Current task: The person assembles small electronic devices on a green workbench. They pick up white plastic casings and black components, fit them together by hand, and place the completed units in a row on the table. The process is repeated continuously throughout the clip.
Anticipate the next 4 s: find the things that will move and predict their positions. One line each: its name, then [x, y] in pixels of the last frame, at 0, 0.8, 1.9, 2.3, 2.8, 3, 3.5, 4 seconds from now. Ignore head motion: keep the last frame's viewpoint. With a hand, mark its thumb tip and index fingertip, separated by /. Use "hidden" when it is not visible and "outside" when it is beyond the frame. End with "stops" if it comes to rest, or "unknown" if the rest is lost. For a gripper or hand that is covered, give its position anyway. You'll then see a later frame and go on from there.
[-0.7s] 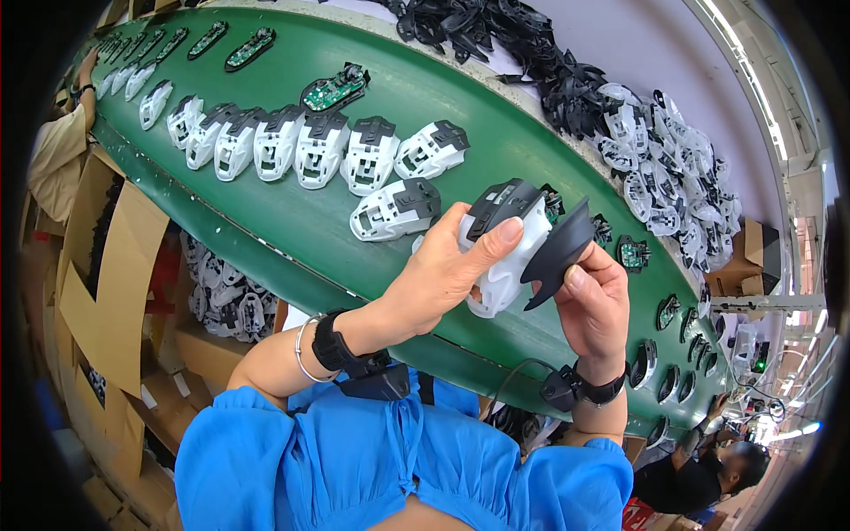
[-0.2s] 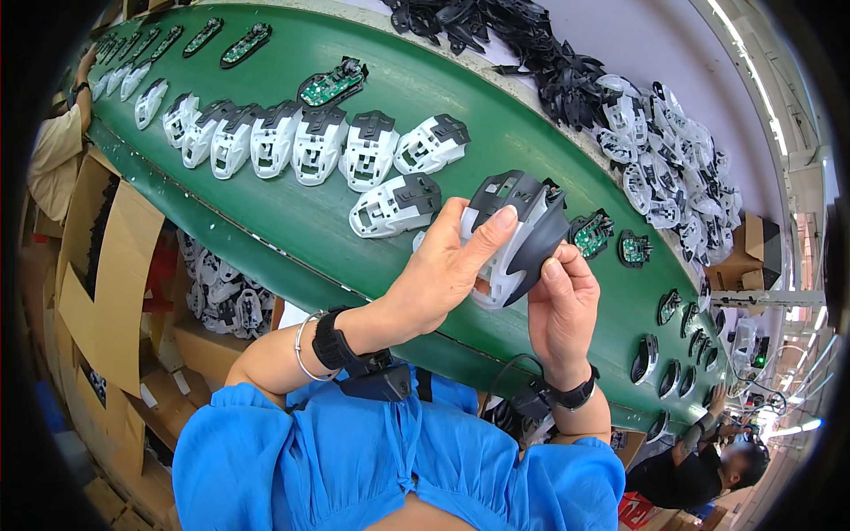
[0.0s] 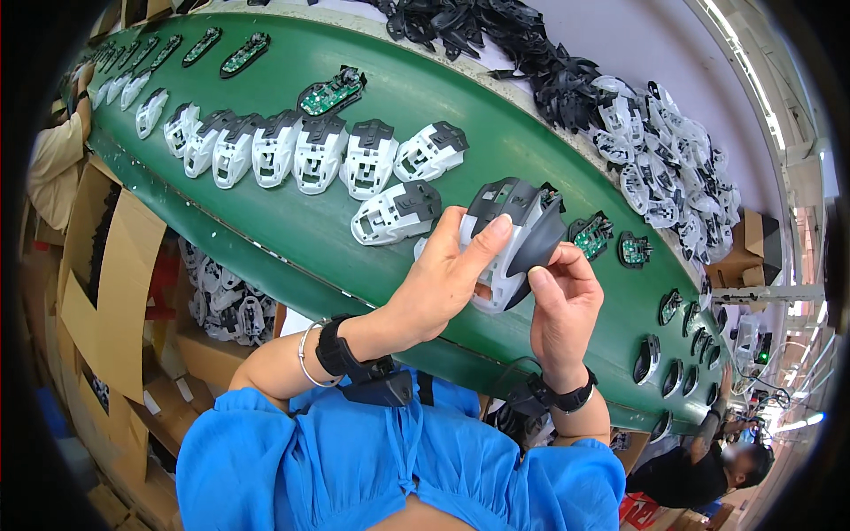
white and grey mouse casing: [501, 244] [483, 234] [472, 301] [462, 264] [439, 182] [389, 182] [401, 185] [362, 106]
black curved side panel: [538, 243] [524, 257] [477, 343] [454, 303] hidden hidden hidden hidden
black curved side panel: hidden hidden hidden hidden hidden hidden [463, 31] [481, 47]
left hand: [498, 219]/[498, 221] [488, 305]/[459, 182] [431, 355]/[471, 249] [441, 314]/[460, 223] [385, 139]/[447, 151] [389, 147]/[423, 148] [400, 173]/[426, 157] [328, 81]/[371, 79]
right hand: [530, 273]/[544, 254] [510, 282]/[511, 230] [485, 354]/[510, 243] [461, 314]/[493, 216] [428, 225]/[416, 157] [424, 117]/[417, 77] [456, 41]/[473, 34] [482, 43]/[483, 41]

